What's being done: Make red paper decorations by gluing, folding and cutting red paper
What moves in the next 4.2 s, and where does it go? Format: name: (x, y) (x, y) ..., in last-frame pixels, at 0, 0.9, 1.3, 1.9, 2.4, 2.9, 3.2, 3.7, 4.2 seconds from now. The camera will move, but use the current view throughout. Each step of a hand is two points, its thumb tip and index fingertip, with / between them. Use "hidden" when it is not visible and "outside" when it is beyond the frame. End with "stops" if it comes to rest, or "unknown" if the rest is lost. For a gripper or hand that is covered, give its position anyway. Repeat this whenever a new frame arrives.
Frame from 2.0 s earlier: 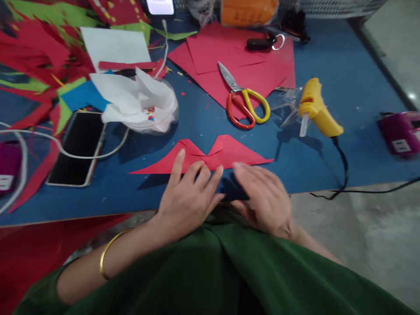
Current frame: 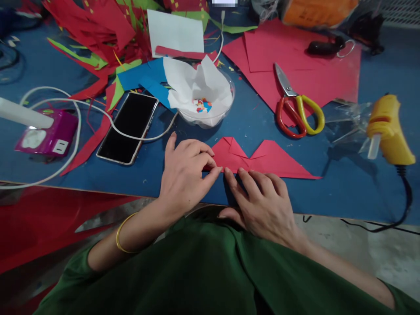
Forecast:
left hand: (217, 164)/(212, 172) (188, 162)/(182, 169) (218, 196)/(220, 182) (217, 204)/(206, 171) (242, 215)/(239, 176) (250, 210)/(245, 176) (257, 214)/(247, 174) (179, 185)/(185, 168) (237, 171)/(242, 171)
right hand: (219, 209)/(227, 172) (217, 206)/(227, 171) (219, 204)/(226, 172) (224, 204)/(228, 172) (228, 201)/(233, 173) (291, 201)/(310, 170) (288, 188)/(294, 170) (264, 177)/(254, 174) (262, 176)/(253, 173)

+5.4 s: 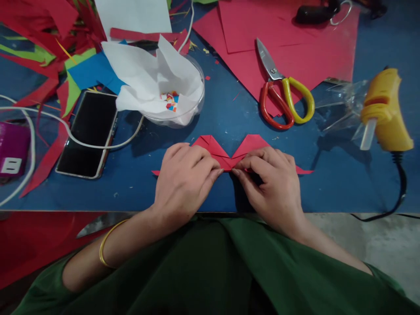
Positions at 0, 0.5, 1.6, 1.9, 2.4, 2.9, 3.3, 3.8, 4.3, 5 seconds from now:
left hand: (219, 167)/(216, 169) (219, 165)/(216, 170) (235, 194)/(231, 169) (245, 202)/(242, 168) (249, 202)/(242, 168) (249, 201)/(244, 167) (245, 199)/(242, 169) (244, 197)/(244, 167) (240, 197)/(238, 171) (210, 165)/(205, 172)
right hand: (237, 168)/(236, 171) (239, 166)/(237, 170) (264, 162)/(265, 168) (264, 162)/(265, 167) (284, 162)/(287, 168) (303, 162)/(303, 168) (273, 221)/(284, 182) (242, 225)/(266, 169) (234, 237)/(259, 168) (212, 212)/(222, 170)

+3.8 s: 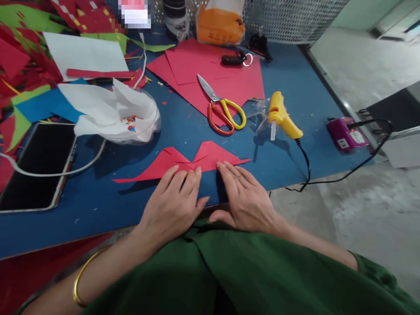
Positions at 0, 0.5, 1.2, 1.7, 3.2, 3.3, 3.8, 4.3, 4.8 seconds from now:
left hand: (206, 194)/(202, 170) (203, 195)/(198, 174) (174, 174)/(171, 181) (170, 174)/(166, 183) (151, 180)/(149, 189) (151, 181)/(148, 190) (133, 185)/(129, 195) (170, 207)/(172, 186) (139, 220)/(131, 190)
right hand: (206, 218)/(219, 168) (195, 226)/(201, 165) (178, 213)/(185, 176) (175, 215)/(180, 177) (175, 217)/(174, 179) (176, 216)/(174, 179) (176, 217)/(175, 180) (178, 213)/(176, 180) (178, 212)/(174, 180)

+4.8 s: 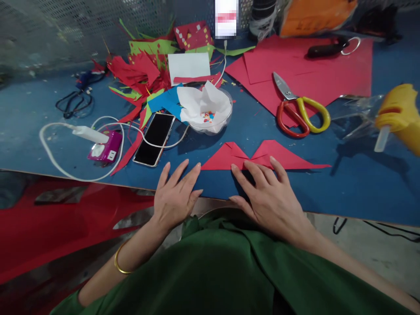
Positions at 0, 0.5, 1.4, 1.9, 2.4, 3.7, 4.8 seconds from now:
left hand: (202, 189)/(202, 164) (241, 200)/(235, 170) (241, 167)/(242, 168) (243, 163)/(241, 166) (243, 159)/(237, 165) (258, 190)/(253, 163) (273, 195)/(266, 163)
right hand: (231, 194)/(233, 167) (262, 191)/(264, 167) (266, 165)/(260, 168) (259, 160)/(257, 166) (259, 159)/(258, 163) (270, 159)/(271, 162) (303, 158)/(304, 163)

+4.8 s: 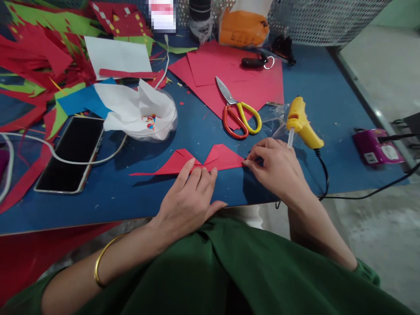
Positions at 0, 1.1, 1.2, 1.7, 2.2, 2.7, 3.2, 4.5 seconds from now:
left hand: (226, 199)/(217, 170) (219, 207)/(211, 176) (221, 208)/(211, 175) (194, 193)/(201, 178) (186, 169)/(185, 176) (172, 171)/(168, 180) (144, 175)/(140, 185) (192, 205)/(190, 181)
right hand: (247, 160)/(248, 164) (219, 203)/(229, 166) (234, 196)/(247, 163) (201, 201)/(203, 168) (196, 203)/(197, 174) (192, 205)/(191, 176) (191, 206)/(189, 176) (204, 201)/(203, 174)

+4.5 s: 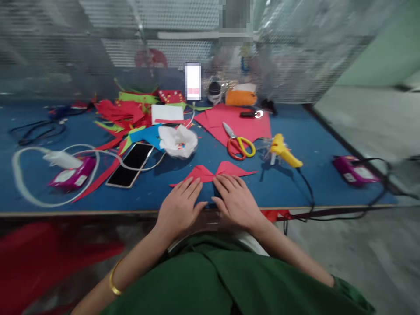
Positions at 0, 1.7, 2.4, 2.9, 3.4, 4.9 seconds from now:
yellow hot glue gun: (283, 150) (283, 159) (249, 183) (248, 184) stops
left hand: (205, 200)/(203, 185) (208, 177)/(210, 180) (208, 178)/(211, 180) stops
right hand: (213, 197)/(213, 180) (267, 176)/(262, 167) (235, 185)/(241, 185) (234, 186)/(240, 187) (232, 187)/(238, 189) (233, 188)/(243, 190)

